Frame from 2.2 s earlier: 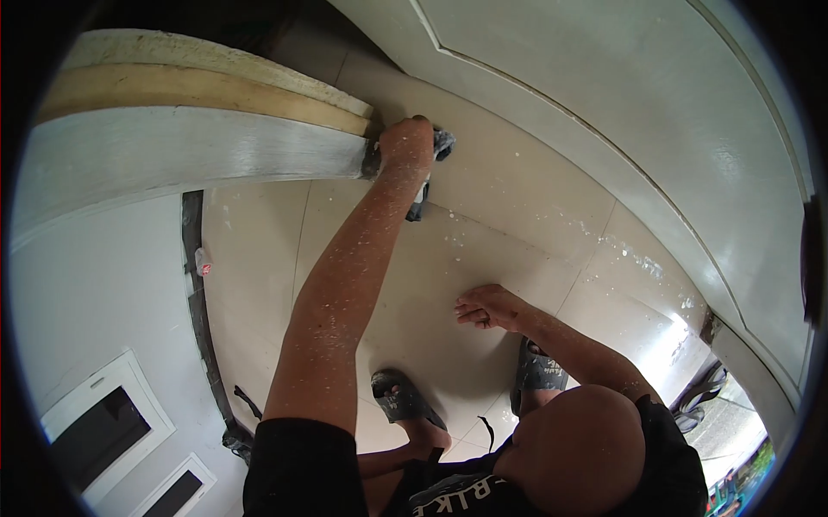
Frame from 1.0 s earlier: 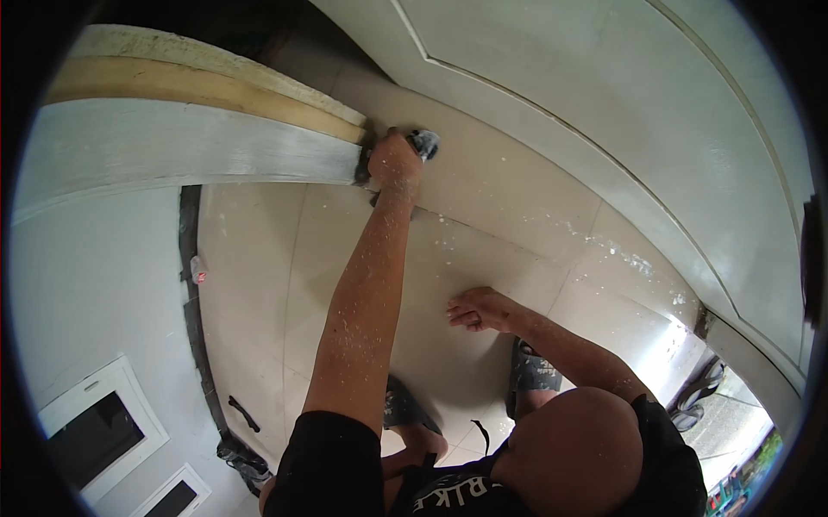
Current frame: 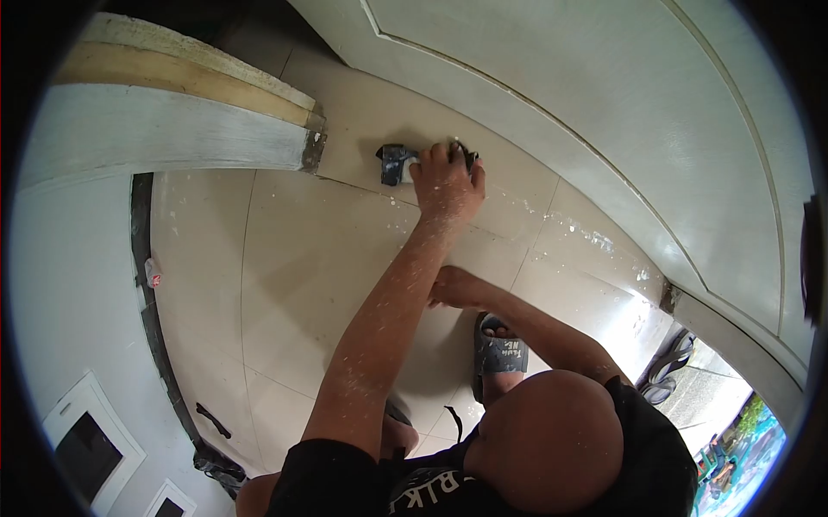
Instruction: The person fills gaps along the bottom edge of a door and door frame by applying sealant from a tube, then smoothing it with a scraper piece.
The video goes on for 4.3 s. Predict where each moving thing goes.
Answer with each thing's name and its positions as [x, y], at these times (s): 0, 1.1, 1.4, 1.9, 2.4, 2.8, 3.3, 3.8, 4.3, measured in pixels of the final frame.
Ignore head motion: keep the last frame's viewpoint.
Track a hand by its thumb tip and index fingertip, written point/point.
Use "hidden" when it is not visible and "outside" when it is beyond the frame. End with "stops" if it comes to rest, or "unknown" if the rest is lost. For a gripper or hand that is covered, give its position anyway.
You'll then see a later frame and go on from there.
black and white paint-stained rag: [417, 163] [423, 163] [427, 165] [426, 170] [433, 164] [426, 169] [437, 161] [435, 168] [440, 168]
left hand: [472, 162]/[453, 151] [460, 139]/[439, 139] [456, 137]/[437, 139] [457, 141]/[432, 145] [459, 137]/[431, 141] [449, 145]/[419, 147] [465, 139]/[428, 138] [458, 146]/[428, 145] [444, 135]/[431, 132]
right hand: [422, 286]/[422, 288] [469, 175]/[477, 159] [471, 175]/[479, 159] [471, 185]/[479, 165] [471, 183]/[480, 161] [470, 184]/[480, 165] [468, 184]/[479, 164] [470, 184]/[480, 163] [473, 176]/[484, 159]

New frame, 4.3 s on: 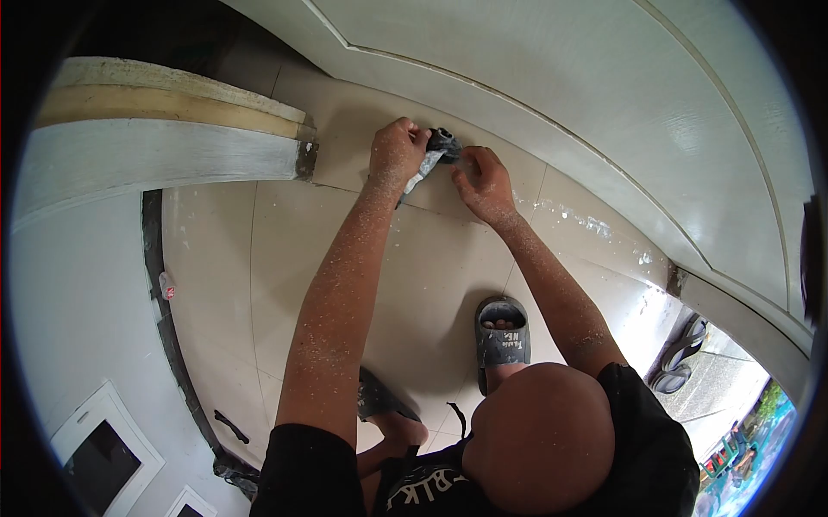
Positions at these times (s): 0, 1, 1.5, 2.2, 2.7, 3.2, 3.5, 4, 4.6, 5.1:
black and white paint-stained rag: [424, 165] [431, 169] [434, 163] [432, 173] [429, 179] [442, 164] [438, 184] [438, 187] [434, 174] [441, 162]
left hand: [426, 134]/[414, 133] [439, 141]/[434, 134] [440, 135]/[432, 131] [441, 142]/[424, 144] [440, 149]/[419, 148] [442, 133]/[422, 141] [439, 150]/[418, 155] [436, 157]/[422, 158] [437, 137]/[430, 136] [442, 128]/[431, 137]

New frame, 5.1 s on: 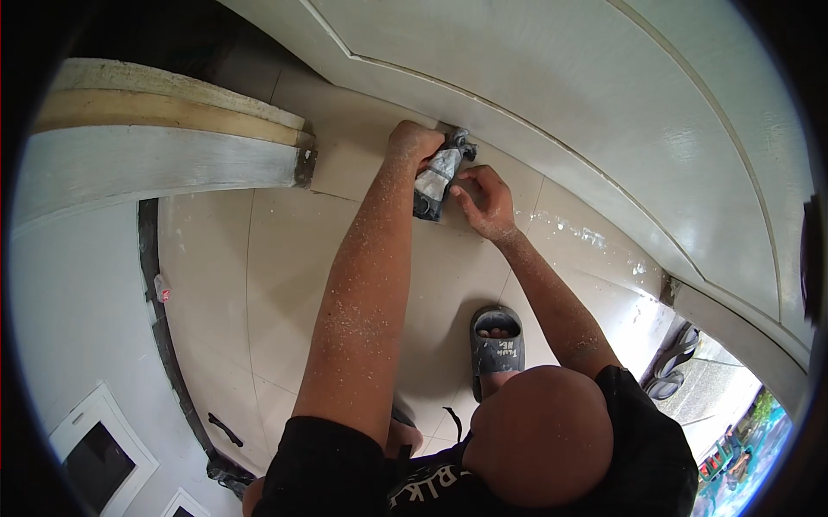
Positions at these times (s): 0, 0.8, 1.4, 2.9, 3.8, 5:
black and white paint-stained rag: [440, 173] [442, 178] [438, 177] [433, 199] [439, 183] [435, 186]
left hand: [441, 138]/[429, 146] [441, 146]/[433, 150] [439, 142]/[430, 157] [433, 166]/[422, 180] [438, 145]/[426, 163] [437, 156]/[424, 169]

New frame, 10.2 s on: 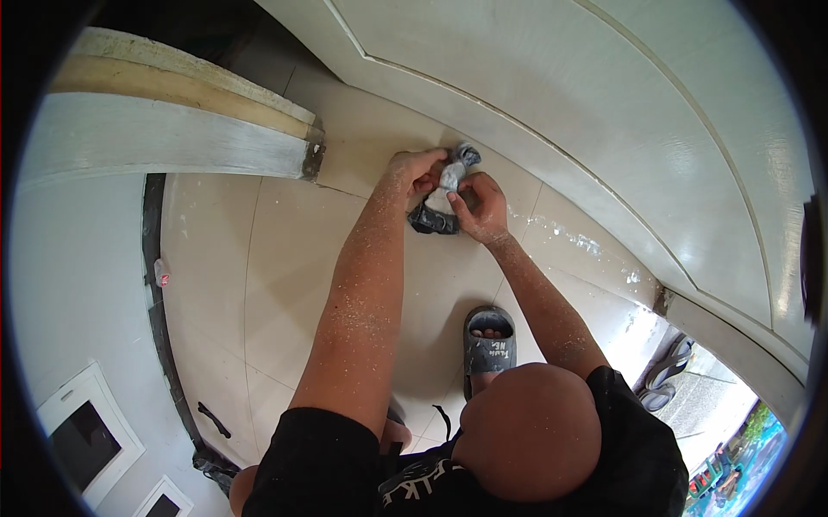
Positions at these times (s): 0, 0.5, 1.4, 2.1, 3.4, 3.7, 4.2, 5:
black and white paint-stained rag: [445, 190] [444, 192] [441, 190] [446, 179] [448, 191] [438, 235] [423, 240] [502, 263]
left hand: [448, 153]/[441, 173] [442, 156]/[422, 168] [437, 157]/[418, 164] [442, 148]/[424, 156] [448, 161]/[426, 168] [433, 204]/[415, 216] [378, 246]/[377, 263] [367, 288]/[375, 304]
right hand: [451, 195]/[464, 188] [451, 196]/[464, 188] [451, 193]/[463, 185] [450, 192]/[462, 185] [453, 191]/[468, 175] [450, 191]/[467, 174] [434, 236]/[430, 207] [503, 260]/[511, 225]

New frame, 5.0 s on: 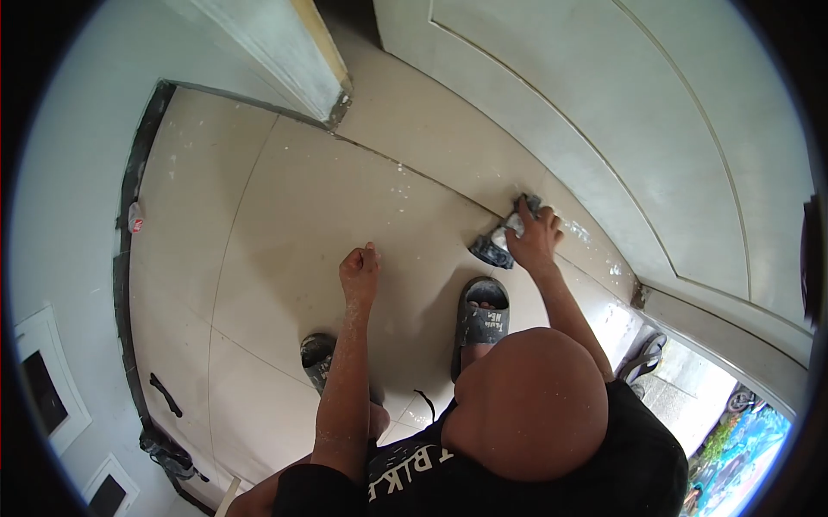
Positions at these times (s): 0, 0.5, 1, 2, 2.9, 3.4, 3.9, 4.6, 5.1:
black and white paint-stained rag: [507, 233] [510, 235] [500, 227] [485, 215] [476, 217] stops
left hand: [373, 242]/[378, 261] [367, 222]/[371, 240] [388, 223]/[391, 240] [396, 228]/[400, 244] stops
right hand: [509, 230]/[519, 199] [524, 224]/[528, 208] [508, 208]/[511, 192] [499, 176]/[505, 168] [501, 182]/[507, 171] [504, 181]/[510, 172] [503, 173]/[506, 158] [502, 180]/[505, 170] [504, 185]/[515, 194]

